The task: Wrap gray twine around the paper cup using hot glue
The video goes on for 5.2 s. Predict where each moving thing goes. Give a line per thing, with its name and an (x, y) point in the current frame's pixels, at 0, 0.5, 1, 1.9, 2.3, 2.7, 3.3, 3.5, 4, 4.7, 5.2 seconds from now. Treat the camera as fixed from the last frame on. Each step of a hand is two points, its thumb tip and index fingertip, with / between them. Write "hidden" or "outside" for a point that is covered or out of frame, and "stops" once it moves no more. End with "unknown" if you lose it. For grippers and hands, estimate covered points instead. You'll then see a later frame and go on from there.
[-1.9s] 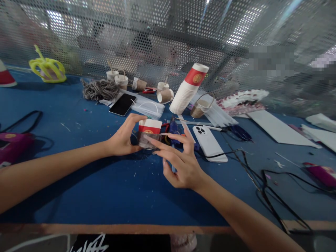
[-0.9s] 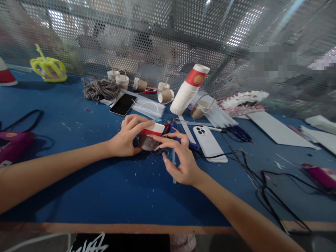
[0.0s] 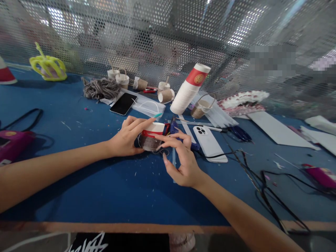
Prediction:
red and white paper cup with twine wrapping: (152, 137) (153, 138) (153, 138) (152, 136) (155, 138) (153, 136) (151, 138) (151, 138) (152, 137) (151, 130) (148, 124)
left hand: (144, 144)/(155, 119) (144, 144)/(155, 123) (145, 145)/(155, 123) (145, 147)/(151, 119) (146, 161)/(155, 119) (149, 133)/(152, 113) (147, 135)/(155, 126) (144, 132)/(155, 126) (144, 133)/(154, 121) (146, 143)/(143, 116) (145, 139)/(138, 112)
right hand: (167, 158)/(161, 150) (166, 160)/(160, 150) (168, 159)/(166, 149) (160, 153)/(172, 128) (159, 155)/(173, 128) (158, 153)/(172, 127) (156, 154)/(173, 126) (155, 155)/(172, 127) (156, 153)/(173, 127) (163, 160)/(172, 138) (163, 172)/(155, 174)

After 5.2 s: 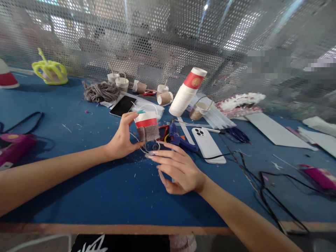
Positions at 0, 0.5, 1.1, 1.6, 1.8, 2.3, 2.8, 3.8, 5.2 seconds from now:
blue hot glue gun: (176, 137) (176, 138) (200, 126) (184, 139) (182, 139) (182, 139) (182, 139) (186, 136) (190, 135)
right hand: (162, 173)/(154, 176) (183, 148)/(183, 137) (191, 131)/(192, 137) (169, 146)/(175, 153) (170, 147)/(175, 154) (169, 147)/(176, 155) (170, 145)/(178, 154) (175, 145)/(185, 156) (180, 145)/(188, 153)

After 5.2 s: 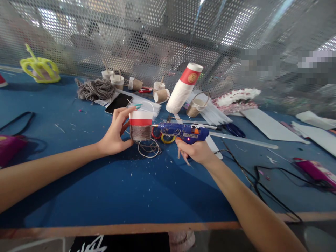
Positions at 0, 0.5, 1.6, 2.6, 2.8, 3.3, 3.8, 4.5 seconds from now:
red and white paper cup with twine wrapping: (141, 125) (140, 125) (140, 123) (138, 126) (138, 126) (138, 126) (144, 128) (149, 134)
blue hot glue gun: (186, 132) (187, 132) (175, 132) (178, 131) stops
left hand: (137, 140)/(136, 110) (140, 140)/(137, 111) (139, 138)/(132, 105) (140, 136)/(138, 106) (139, 137)/(139, 107) (139, 137)/(138, 108) (141, 142)/(140, 110) (143, 145)/(145, 112)
right hand: (176, 142)/(185, 150) (177, 141)/(183, 148) (169, 144)/(178, 131) (156, 153)/(156, 150) (158, 151)/(153, 144) (157, 153)/(146, 142) (160, 141)/(162, 124) (177, 130)/(179, 145)

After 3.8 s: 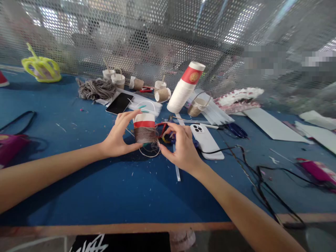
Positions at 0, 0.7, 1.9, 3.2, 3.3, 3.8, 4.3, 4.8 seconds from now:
red and white paper cup with twine wrapping: (145, 128) (150, 134) (149, 135) (146, 135) (146, 134) (149, 135) (151, 136) (153, 137)
gray twine strand: (149, 137) (152, 140) (149, 141) (147, 141) (147, 141) (149, 141) (150, 143) (151, 145)
left hand: (143, 142)/(141, 109) (144, 145)/(147, 112) (140, 142)/(146, 118) (134, 142)/(143, 121) (133, 142)/(141, 121) (136, 145)/(139, 117) (136, 148)/(139, 120) (137, 151)/(141, 122)
right hand: (161, 140)/(163, 124) (179, 130)/(181, 145) (167, 132)/(175, 144) (162, 139)/(172, 150) (162, 138)/(172, 150) (164, 140)/(171, 150) (163, 141)/(169, 150) (164, 141)/(164, 149)

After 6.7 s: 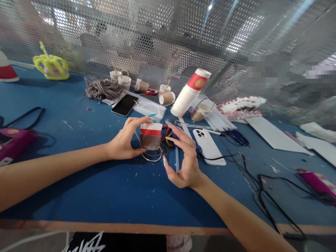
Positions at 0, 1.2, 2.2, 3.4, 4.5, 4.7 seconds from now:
red and white paper cup with twine wrapping: (151, 136) (152, 135) (153, 142) stops
gray twine strand: (151, 144) (152, 144) (152, 150) stops
left hand: (144, 145)/(151, 117) (145, 148)/(147, 114) (147, 152)/(154, 122) (147, 154)/(159, 142) (146, 154)/(152, 129) (147, 157)/(145, 130)
right hand: (167, 162)/(170, 142) (163, 158)/(177, 127) (158, 159)/(172, 129) (158, 161)/(174, 132) stops

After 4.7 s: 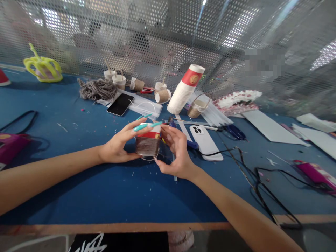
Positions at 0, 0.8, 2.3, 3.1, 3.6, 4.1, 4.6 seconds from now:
red and white paper cup with twine wrapping: (148, 140) (149, 141) (153, 138) (145, 129) (147, 130) (146, 138) (141, 126)
blue hot glue gun: (172, 125) (172, 125) (172, 125) (172, 125) (172, 125) (172, 125) (176, 136)
gray twine strand: (148, 149) (148, 149) (150, 147) (146, 141) (140, 150) (140, 153) (138, 147)
left hand: (143, 155)/(136, 128) (143, 158)/(143, 128) (145, 145)/(153, 128) (142, 140)/(137, 113) (143, 143)/(137, 112) (146, 152)/(147, 120) (144, 141)/(138, 110)
right hand: (155, 161)/(167, 128) (155, 162)/(168, 130) (157, 152)/(162, 122) (156, 156)/(154, 154) (162, 154)/(180, 129) (155, 155)/(160, 127) (180, 145)/(178, 133)

